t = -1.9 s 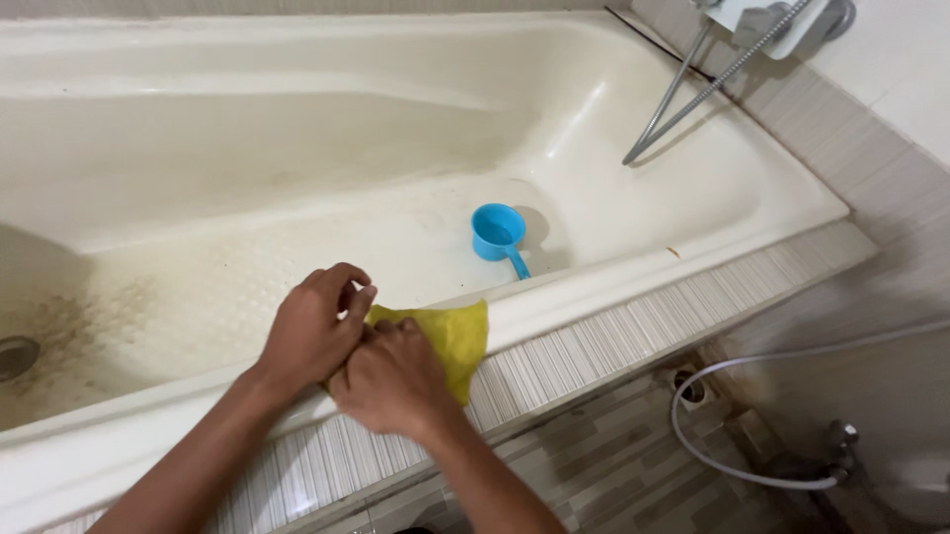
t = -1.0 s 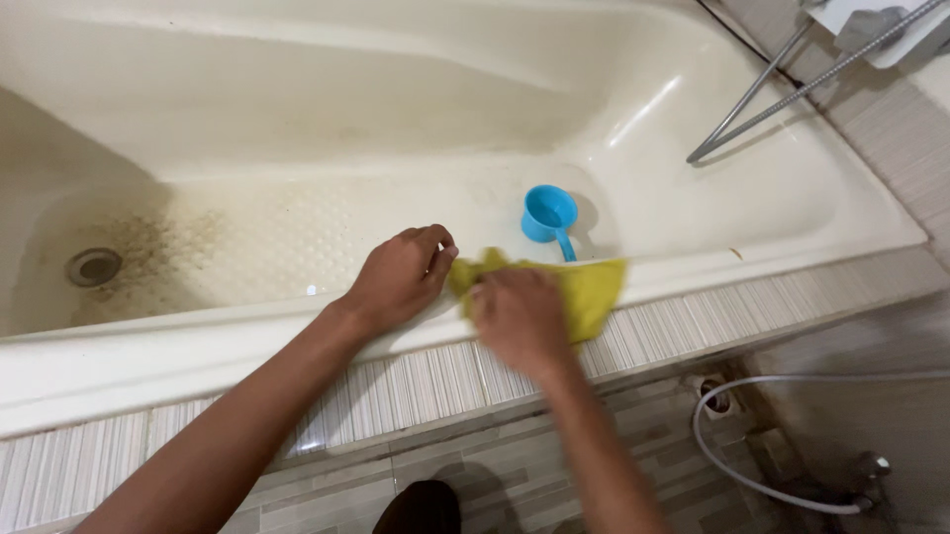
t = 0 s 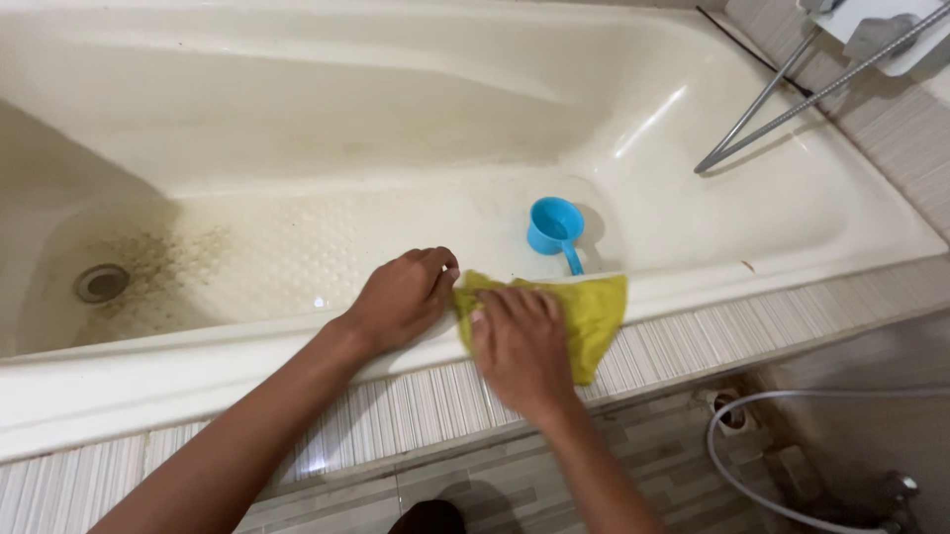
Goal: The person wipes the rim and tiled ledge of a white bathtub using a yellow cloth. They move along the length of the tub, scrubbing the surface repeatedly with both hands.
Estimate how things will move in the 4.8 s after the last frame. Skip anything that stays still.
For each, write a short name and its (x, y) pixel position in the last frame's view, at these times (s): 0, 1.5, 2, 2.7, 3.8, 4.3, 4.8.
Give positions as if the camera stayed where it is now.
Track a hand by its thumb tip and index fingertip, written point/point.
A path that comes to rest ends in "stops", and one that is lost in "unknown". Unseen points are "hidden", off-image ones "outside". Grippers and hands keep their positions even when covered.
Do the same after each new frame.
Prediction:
yellow cloth: (552, 319) (667, 295) (517, 327) (605, 292) (622, 292) (566, 301) (553, 301)
left hand: (449, 270)/(447, 275) (474, 281)/(465, 272) (471, 278)/(462, 267) (480, 282)/(468, 264) (468, 281)/(465, 272) (466, 282)/(459, 290) (471, 291)/(461, 285)
right hand: (484, 307)/(489, 295) (606, 268)/(627, 284) (434, 324)/(447, 306) (516, 278)/(536, 276) (531, 271)/(548, 293) (551, 299)/(554, 290) (494, 302)/(507, 321)

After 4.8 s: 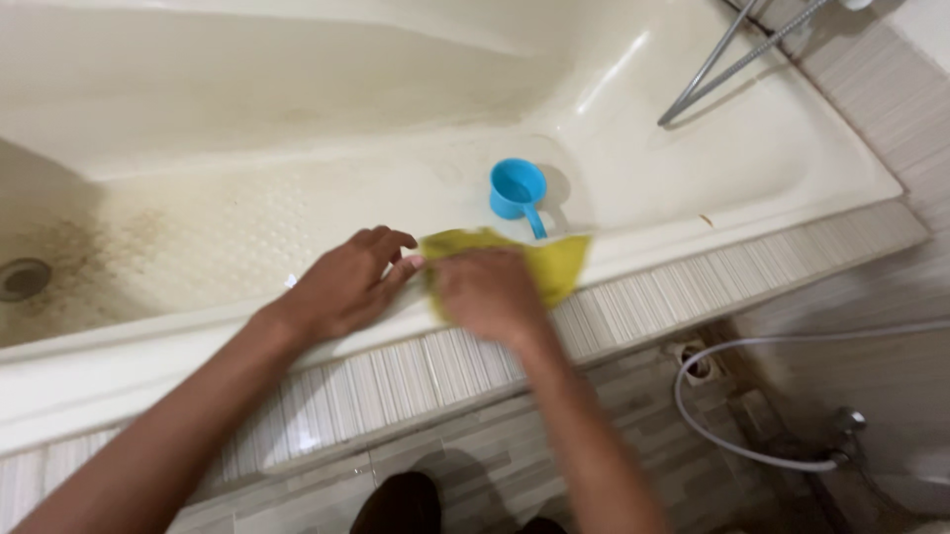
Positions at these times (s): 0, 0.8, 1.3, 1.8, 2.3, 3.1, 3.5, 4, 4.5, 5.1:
yellow cloth: (508, 268) (608, 256) (566, 255) (552, 271) (617, 247) (542, 263) (550, 262) (473, 323) (533, 303) (534, 315)
left hand: (416, 264)/(410, 258) (425, 268)/(416, 253) (419, 267)/(412, 255) (431, 269)/(420, 254) (425, 264)/(415, 249) (405, 250)/(412, 235) (413, 242)/(412, 223) (493, 316)/(433, 315) (535, 311)/(507, 297) (576, 321)/(529, 306)
right hand: (446, 274)/(462, 292) (532, 246)/(539, 258) (553, 247)/(556, 243) (473, 267)/(482, 277) (574, 225)/(579, 229) (525, 271)/(520, 255) (475, 254)/(494, 267) (635, 281)/(634, 263) (665, 304)/(709, 288) (668, 297)/(696, 278)

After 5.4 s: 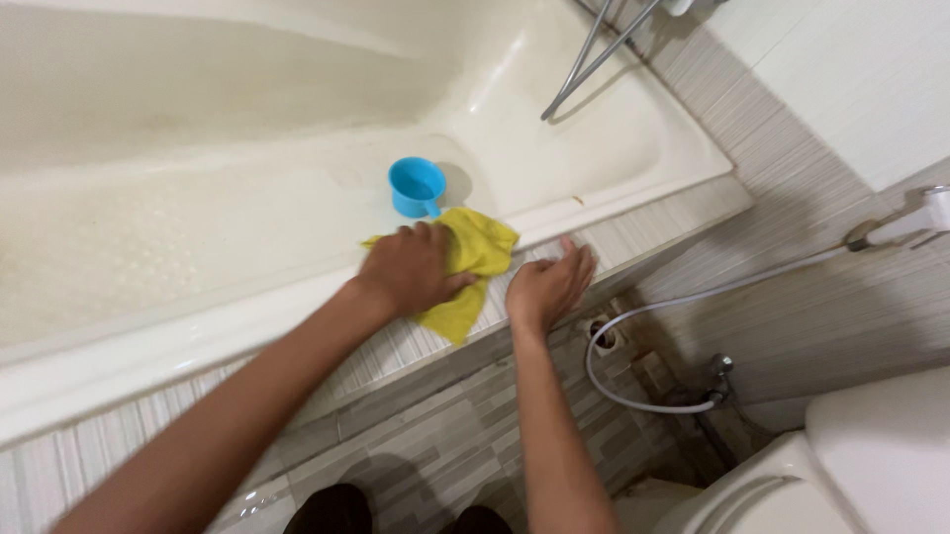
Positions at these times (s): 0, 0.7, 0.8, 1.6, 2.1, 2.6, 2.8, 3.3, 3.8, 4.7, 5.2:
yellow cloth: (457, 267) (423, 269) (460, 247) (348, 280) (326, 300) (444, 261) (522, 238) (278, 325) (494, 238) (440, 267) (359, 297)
left hand: (472, 282)/(431, 246) (446, 244)/(406, 265) (476, 228)/(445, 247) (377, 252)/(339, 296) (331, 326)/(322, 298) (490, 235)/(457, 261) (551, 211)/(518, 222) (334, 304)/(285, 327) (534, 220)/(486, 237) (489, 254)/(428, 266) (363, 318)/(359, 303)
right hand: (550, 262)/(568, 239) (543, 261)/(549, 243) (544, 262)/(552, 244) (545, 262)/(546, 245) (540, 262)/(542, 246) (545, 259)/(547, 242) stops

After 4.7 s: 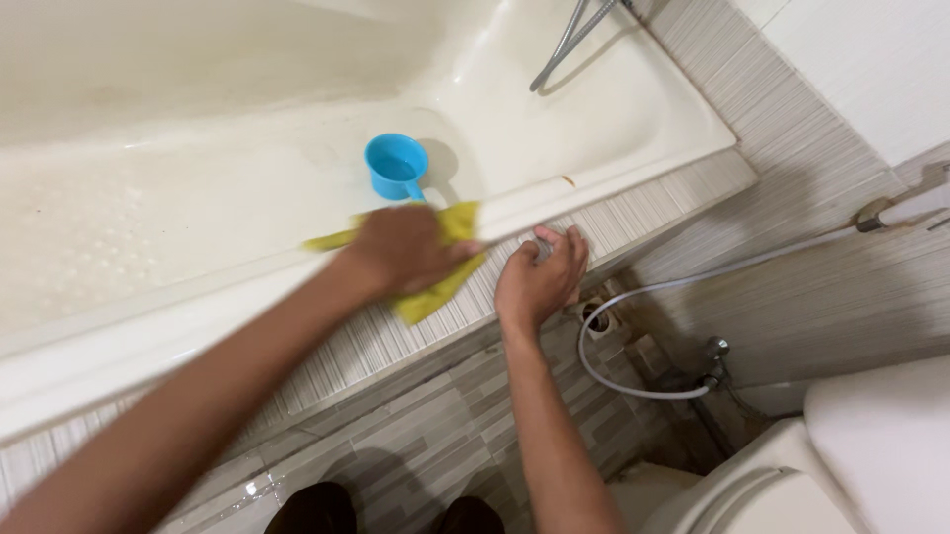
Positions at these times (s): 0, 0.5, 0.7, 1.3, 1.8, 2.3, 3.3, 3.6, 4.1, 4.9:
yellow cloth: (423, 260) (334, 292) (186, 348) (502, 218) (227, 319) (502, 205) (457, 219) (424, 248) (289, 314) (274, 318)
left hand: (476, 246)/(411, 258) (338, 315)/(335, 299) (245, 362)/(216, 291) (526, 201)/(497, 212) (263, 336)/(260, 304) (547, 182)/(512, 206) (494, 193)/(462, 238) (447, 230)/(408, 268) (343, 290)/(292, 292) (282, 330)/(277, 269)
right hand: (534, 245)/(538, 231) (540, 243)/(540, 227) (539, 244)/(539, 230) (544, 246)/(545, 230) (545, 250)/(544, 232) (545, 245)/(545, 229) (545, 247)/(542, 231) stops

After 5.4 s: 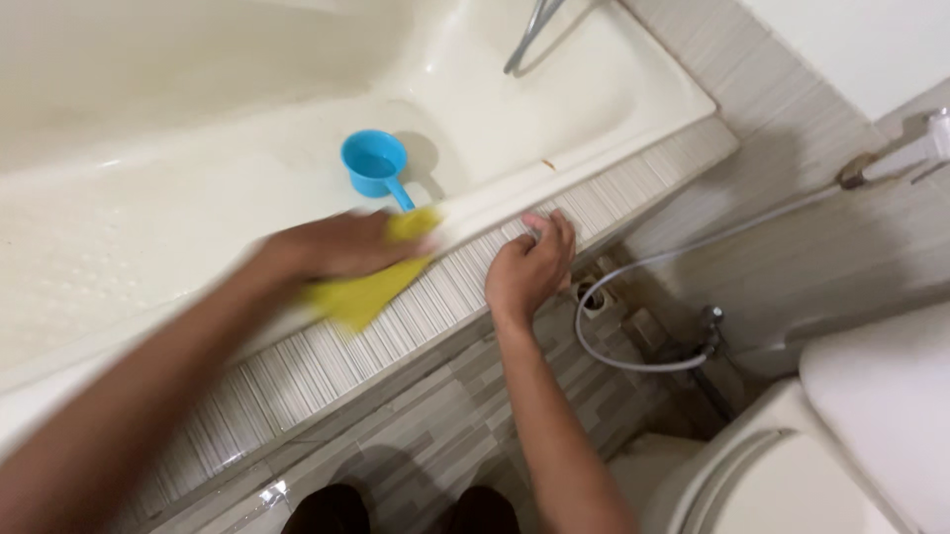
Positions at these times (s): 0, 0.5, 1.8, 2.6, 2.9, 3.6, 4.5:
yellow cloth: (371, 270) (408, 259) (253, 319) (459, 228) (376, 289) (223, 348) (123, 393)
left hand: (434, 249)/(404, 241) (453, 259)/(408, 233) (293, 294)/(261, 336) (506, 198)/(465, 207) (425, 254)/(379, 261) (136, 245)/(134, 235) (38, 231)/(48, 232)
right hand: (531, 239)/(530, 219) (531, 241)/(550, 211) (541, 244)/(552, 217) (536, 251)/(539, 227) (535, 249)/(544, 224) (190, 302)/(221, 310) (88, 389)/(91, 382)

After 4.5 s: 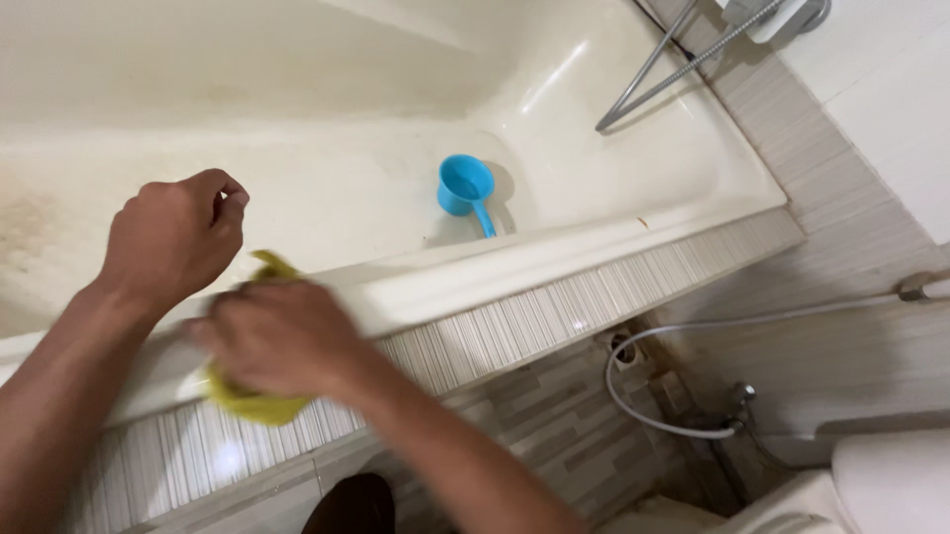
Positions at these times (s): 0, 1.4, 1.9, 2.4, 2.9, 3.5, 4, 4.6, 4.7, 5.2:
yellow cloth: (260, 349) (567, 238) (259, 285) (560, 233) (273, 323) (541, 231) (226, 362) (515, 235) (449, 257) (313, 274)
left hand: (234, 197)/(234, 198) (259, 211)/(251, 217) (255, 207)/(249, 211) (258, 213)/(251, 218) (272, 194)/(266, 197) (273, 199)/(258, 209) (259, 192)/(248, 204) (270, 201)/(258, 213) (270, 203)/(259, 214) (256, 195)/(251, 205)
right hand: (238, 339)/(234, 334) (569, 211)/(565, 207) (176, 341)/(225, 312) (565, 217)/(562, 211) (242, 315)/(245, 315) (537, 209)/(540, 223) (212, 356)/(217, 341) (519, 211)/(523, 220) (450, 237)/(444, 232) (349, 289)/(336, 286)

